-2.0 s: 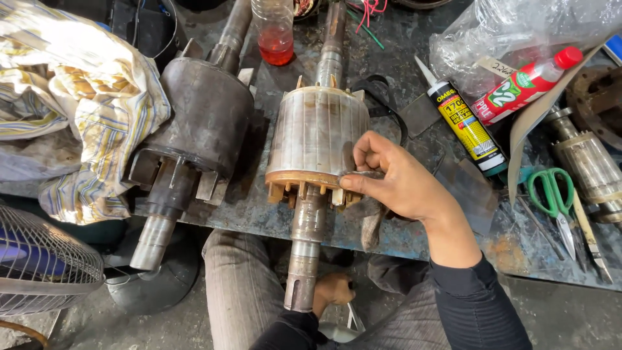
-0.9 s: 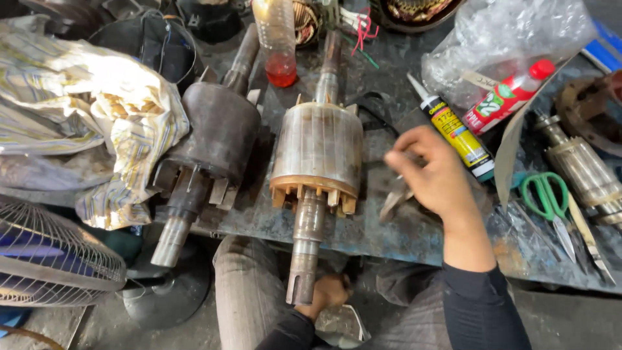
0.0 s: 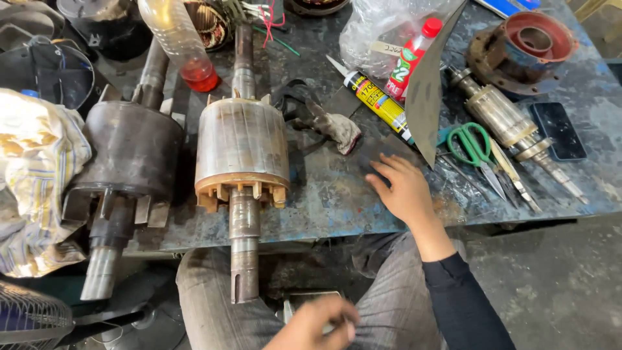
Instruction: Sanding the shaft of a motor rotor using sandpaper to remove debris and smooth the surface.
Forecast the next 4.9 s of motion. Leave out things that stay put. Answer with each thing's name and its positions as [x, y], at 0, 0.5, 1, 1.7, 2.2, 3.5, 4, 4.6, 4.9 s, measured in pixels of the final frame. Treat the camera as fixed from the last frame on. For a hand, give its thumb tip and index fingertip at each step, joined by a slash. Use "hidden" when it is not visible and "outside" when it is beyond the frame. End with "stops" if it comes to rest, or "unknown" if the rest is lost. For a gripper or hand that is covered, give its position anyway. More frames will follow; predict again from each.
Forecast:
silver motor rotor with copper-colored end ring: [243, 149] [242, 147] [245, 148] [289, 143] [287, 143] [273, 142] [273, 142] [280, 140] [272, 140]
dark gray sandpaper sheet: [381, 167] [374, 180] [351, 213] [366, 215] [385, 202] [293, 214] [281, 217] [302, 213] [279, 214]
left hand: [344, 320]/[353, 320] [251, 254]/[224, 225] [262, 251]/[244, 228] [314, 253]/[286, 216] [315, 250]/[295, 219] [285, 174]/[248, 173] [262, 173]/[244, 193] [284, 169]/[266, 187] [258, 170]/[246, 188]
right hand: [370, 179]/[373, 165] [412, 169]/[408, 180] [372, 185]/[373, 208] [386, 194]/[366, 176] [395, 190]/[360, 182] [300, 178]/[313, 184] [294, 167]/[321, 200] [319, 170]/[335, 196] [291, 168]/[319, 184]

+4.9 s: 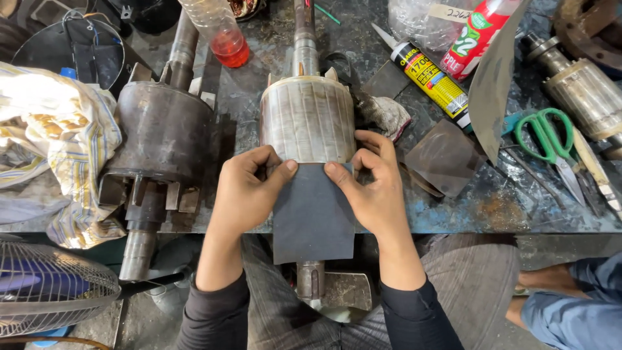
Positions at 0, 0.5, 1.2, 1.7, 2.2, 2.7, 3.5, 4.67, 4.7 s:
silver motor rotor with copper-colored end ring: [308, 126] [305, 129] [330, 126] [312, 127] [308, 129] [311, 128] [306, 133] stops
dark gray sandpaper sheet: [313, 214] [313, 215] [355, 213] [321, 213] [319, 214] [328, 222] [317, 234] [376, 277] [377, 276]
left hand: [291, 163]/[278, 183] [301, 155]/[262, 115] [361, 161]/[299, 104] [303, 155]/[271, 108] [305, 157]/[268, 109] [324, 161]/[273, 105] [294, 190]/[265, 154] [330, 292]/[346, 286] [338, 292]/[350, 286]
right hand: [329, 163]/[359, 181] [334, 165]/[355, 181] [381, 168]/[392, 185] [333, 163]/[362, 166] [308, 157]/[356, 109] [323, 168]/[354, 115] [320, 205]/[351, 149] [399, 329]/[407, 295] [397, 316]/[406, 290]

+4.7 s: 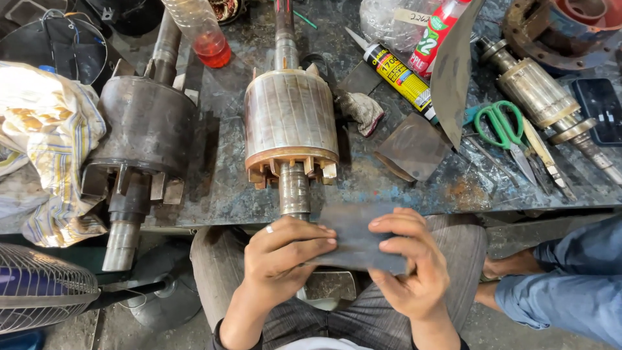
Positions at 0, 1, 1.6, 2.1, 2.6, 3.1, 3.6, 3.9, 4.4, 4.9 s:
dark gray sandpaper sheet: [357, 236] [391, 209] [358, 225] [298, 142] [309, 150] [318, 150] [262, 145] [322, 150] [294, 151] [324, 149]
left hand: [322, 251]/[333, 246] [380, 260]/[364, 204] [355, 223]/[344, 217] [316, 225]/[276, 175] [317, 228]/[277, 175] [313, 227]/[276, 173] [315, 228]/[277, 176] [317, 226]/[279, 171] [320, 229]/[283, 172] [320, 227]/[283, 175]
right hand: [375, 271]/[383, 248] [384, 238]/[379, 210] [353, 242]/[354, 214] [303, 153]/[306, 138] [323, 148]/[316, 142] [328, 150]/[323, 143] [282, 143]/[284, 142] [339, 148]/[331, 143] [319, 145]/[312, 145] [343, 147]/[335, 143]

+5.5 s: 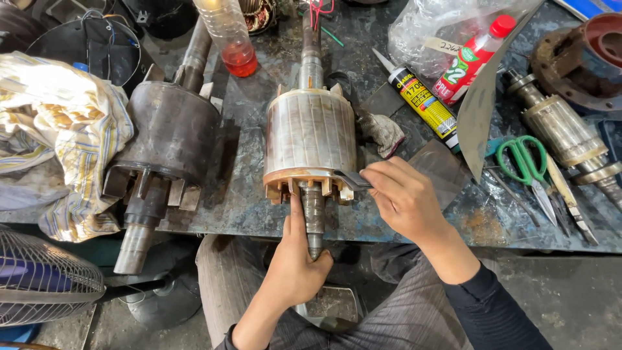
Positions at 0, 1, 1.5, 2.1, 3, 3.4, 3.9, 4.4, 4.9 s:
dark gray sandpaper sheet: [354, 180] [374, 176] [333, 170] [314, 168] [284, 167] [341, 175] [360, 180] [324, 170] [294, 168]
left hand: [329, 250]/[290, 194] [329, 251]/[292, 191] [326, 252]/[290, 194] [323, 251]/[289, 190] [314, 253]/[279, 193] [322, 252]/[288, 194] stops
right hand: [368, 181]/[361, 175] [378, 187]/[372, 166] [337, 175]/[333, 160] [327, 167]/[318, 162] [299, 164]/[293, 166] [347, 175]/[343, 167] [357, 181]/[356, 174] [329, 169]/[324, 164] [307, 162]/[299, 162]

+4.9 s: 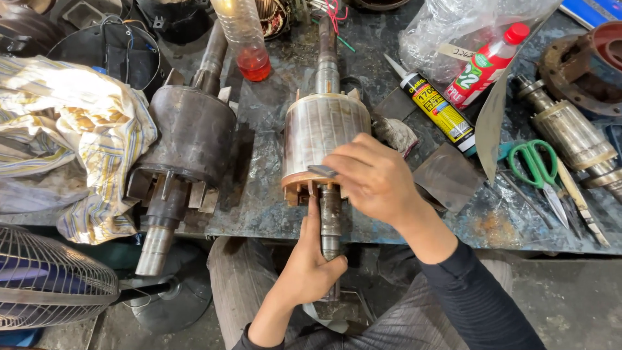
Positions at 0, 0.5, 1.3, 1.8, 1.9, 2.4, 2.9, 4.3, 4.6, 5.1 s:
silver motor rotor with copper-colored end ring: [328, 141] [335, 140] [331, 141] [333, 140] [333, 140] [337, 142] [345, 141] [337, 142] stops
dark gray sandpaper sheet: [324, 170] [392, 183] [376, 178] [364, 173] [346, 172] [365, 179] [384, 185] [362, 175] [366, 175] [373, 176]
left hand: [344, 255]/[309, 193] [349, 254]/[315, 194] [347, 259]/[321, 194] [356, 255]/[321, 188] [357, 254]/[324, 189] [356, 261]/[335, 195] [368, 257]/[341, 190] [363, 256]/[334, 188] [358, 258]/[333, 189] [362, 252]/[320, 196]
right hand: [336, 164]/[328, 164] [391, 183]/[389, 178] [292, 177]/[290, 183] [369, 174]/[366, 167] [357, 171]/[352, 167] [306, 179]/[302, 185] [385, 188]/[385, 183] [365, 174]/[366, 167] [302, 174]/[302, 177] [377, 177]/[374, 168]

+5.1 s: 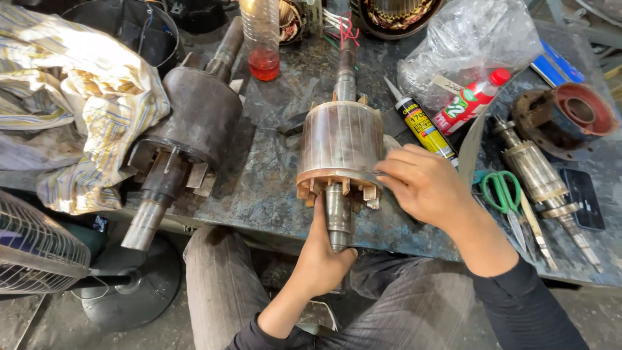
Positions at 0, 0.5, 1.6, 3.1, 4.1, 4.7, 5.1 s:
silver motor rotor with copper-colored end ring: [341, 146] [344, 148] [374, 150] stops
dark gray sandpaper sheet: [374, 176] [423, 192] [406, 178] [404, 178] [418, 188] [412, 167] [369, 163]
left hand: [353, 247]/[318, 192] [351, 220]/[350, 230] [393, 233]/[378, 230] [396, 235]/[380, 226] [390, 241]/[382, 228] stops
right hand: [378, 177]/[376, 169] [422, 195]/[421, 181] [403, 177]/[399, 177] [397, 175]/[397, 174] [407, 179]/[407, 181] [391, 177]/[406, 170] [354, 174]/[368, 159]

